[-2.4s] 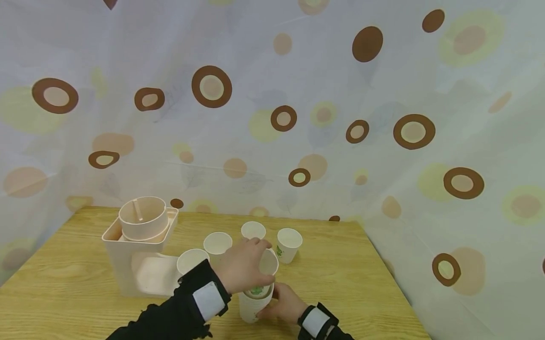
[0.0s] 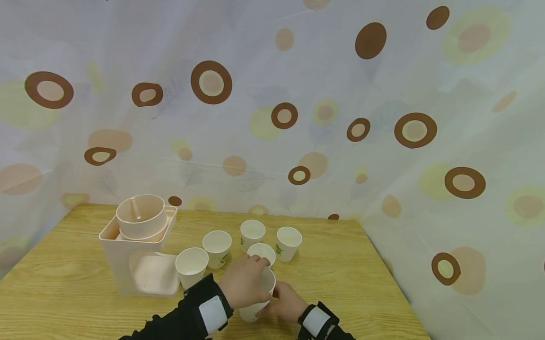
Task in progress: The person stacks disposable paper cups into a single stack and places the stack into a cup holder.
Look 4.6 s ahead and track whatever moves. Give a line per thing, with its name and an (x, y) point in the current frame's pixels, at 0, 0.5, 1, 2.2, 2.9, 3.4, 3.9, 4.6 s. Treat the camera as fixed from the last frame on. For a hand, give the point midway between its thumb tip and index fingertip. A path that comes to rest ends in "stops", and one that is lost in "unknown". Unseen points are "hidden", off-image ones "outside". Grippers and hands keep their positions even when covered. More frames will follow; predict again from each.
stack of white paper cups: (250, 313) (251, 314) (251, 313) (254, 293) (255, 292) (255, 292) (254, 294) (253, 300)
white paper cup with green logo: (192, 266) (192, 266) (192, 266) (198, 268) (210, 285) (223, 278) (245, 259) (271, 265)
left hand: (277, 278) (276, 280) (276, 280) (206, 255) (221, 262) (235, 253) (253, 238) (276, 245)

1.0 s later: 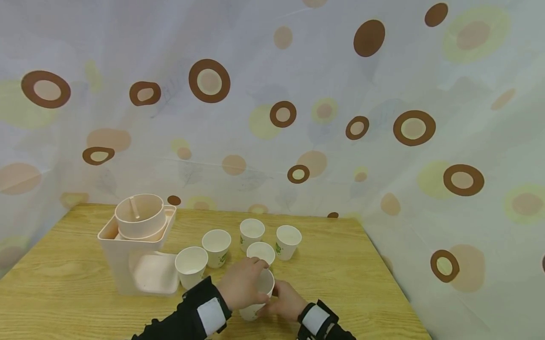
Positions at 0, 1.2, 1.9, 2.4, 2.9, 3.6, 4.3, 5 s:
stack of white paper cups: (250, 312) (253, 291) (254, 291) (254, 291) (254, 293) (253, 298) (251, 305) (252, 306)
white paper cup with green logo: (192, 265) (196, 266) (208, 282) (220, 274) (241, 255) (264, 259) (265, 272) (263, 279)
left hand: (275, 279) (205, 254) (220, 261) (234, 252) (252, 237) (275, 243) (275, 260) (273, 268)

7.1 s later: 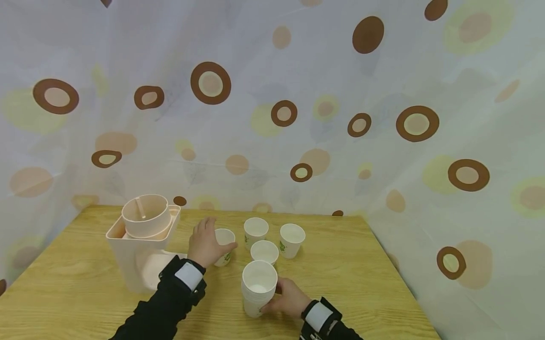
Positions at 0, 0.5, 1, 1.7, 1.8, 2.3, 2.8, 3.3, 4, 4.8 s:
stack of white paper cups: (258, 288) (258, 289) (257, 289) (258, 289) (258, 289) (259, 288) (258, 289) (257, 297) (256, 302) (256, 303)
white paper cup with green logo: (223, 246) (224, 246) (223, 247) (217, 258) (216, 258) (223, 256) (234, 249) (264, 256) (266, 270) (264, 278)
left hand: (234, 227) (231, 233) (229, 233) (224, 240) (224, 242) (233, 237) (245, 232) (272, 238) (276, 256) (271, 266)

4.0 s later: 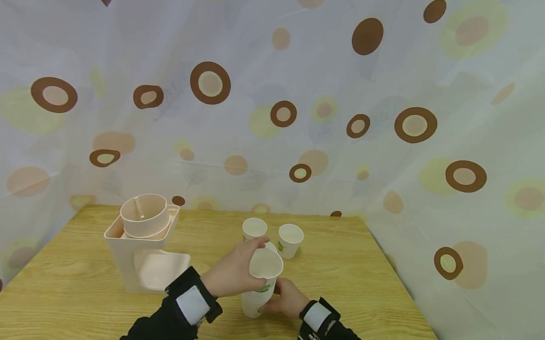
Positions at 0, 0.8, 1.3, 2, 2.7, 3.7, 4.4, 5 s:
stack of white paper cups: (254, 302) (255, 303) (255, 305) (277, 292) (282, 291) (267, 280) (258, 282) (258, 285)
white paper cup with green logo: (265, 269) (262, 277) (261, 280) hidden hidden hidden hidden hidden
white paper cup with green logo: (263, 251) (263, 251) (263, 251) (265, 257) (264, 262) (250, 233) (259, 243) (262, 249)
left hand: (274, 256) (270, 266) (271, 266) (275, 249) (277, 252) (260, 219) (268, 227) (273, 235)
right hand: (264, 289) (264, 290) (264, 290) (282, 293) (287, 292) (274, 282) (267, 278) (266, 279)

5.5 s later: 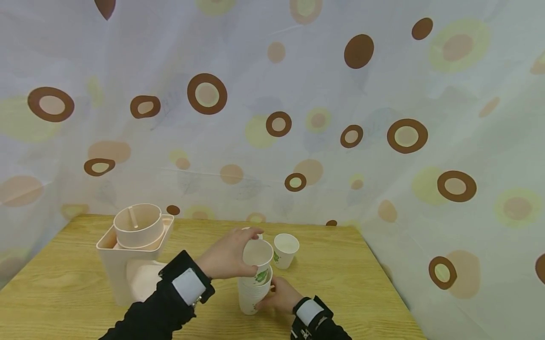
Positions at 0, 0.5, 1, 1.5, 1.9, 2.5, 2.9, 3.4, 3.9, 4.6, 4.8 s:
stack of white paper cups: (252, 297) (253, 297) (252, 298) (252, 298) (252, 299) (251, 300) (251, 301) (253, 284) stops
white paper cup with green logo: (257, 262) (259, 263) (260, 267) (260, 268) (260, 270) (260, 273) (258, 276) hidden hidden hidden hidden
left hand: (268, 247) (269, 249) (270, 253) (269, 254) (269, 257) (268, 261) (267, 265) (260, 270) (263, 275) stops
right hand: (262, 289) (262, 288) (262, 289) (262, 287) (262, 288) (262, 287) (262, 288) (262, 288) (282, 267) (294, 240) (292, 241)

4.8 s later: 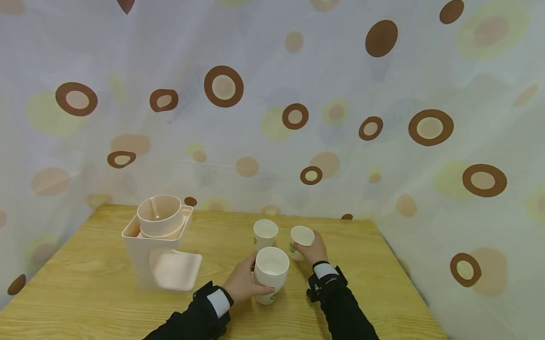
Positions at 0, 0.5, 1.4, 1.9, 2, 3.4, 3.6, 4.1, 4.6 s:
white paper cup with green logo: (301, 242) (304, 242) (308, 243) (301, 237) (300, 237) (272, 247) (270, 252) (271, 255) (270, 257)
right hand: (307, 235) (310, 233) (312, 232) (304, 228) (303, 228) (276, 239) (275, 242) (273, 248) (273, 248)

